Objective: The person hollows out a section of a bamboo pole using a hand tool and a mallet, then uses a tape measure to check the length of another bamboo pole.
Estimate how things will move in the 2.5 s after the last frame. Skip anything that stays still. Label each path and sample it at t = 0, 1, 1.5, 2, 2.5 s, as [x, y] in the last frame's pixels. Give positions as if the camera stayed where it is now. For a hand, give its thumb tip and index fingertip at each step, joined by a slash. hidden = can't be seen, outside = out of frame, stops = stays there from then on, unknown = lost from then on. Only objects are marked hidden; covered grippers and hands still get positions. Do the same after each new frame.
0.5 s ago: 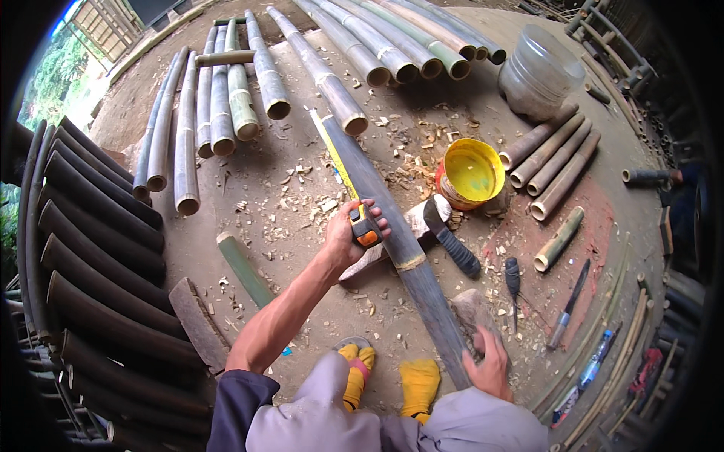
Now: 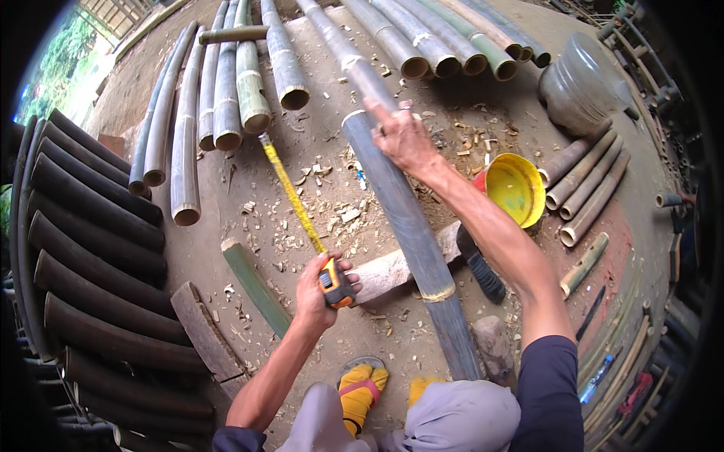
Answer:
yellow and black tape measure: [335, 284] [326, 292] [344, 293] [328, 300] [322, 313]
long pale gray bamboo pole: [350, 60] [364, 38] [343, 45] [310, 47] [311, 53]
left hand: [325, 254]/[339, 254] [318, 263]/[333, 263] [335, 263]/[352, 265] [318, 272]/[333, 273] [312, 284]/[328, 284]
right hand: [379, 130]/[381, 101] [377, 80]/[405, 84] [352, 98]/[384, 75] [310, 103]/[319, 89] [330, 104]/[340, 81]

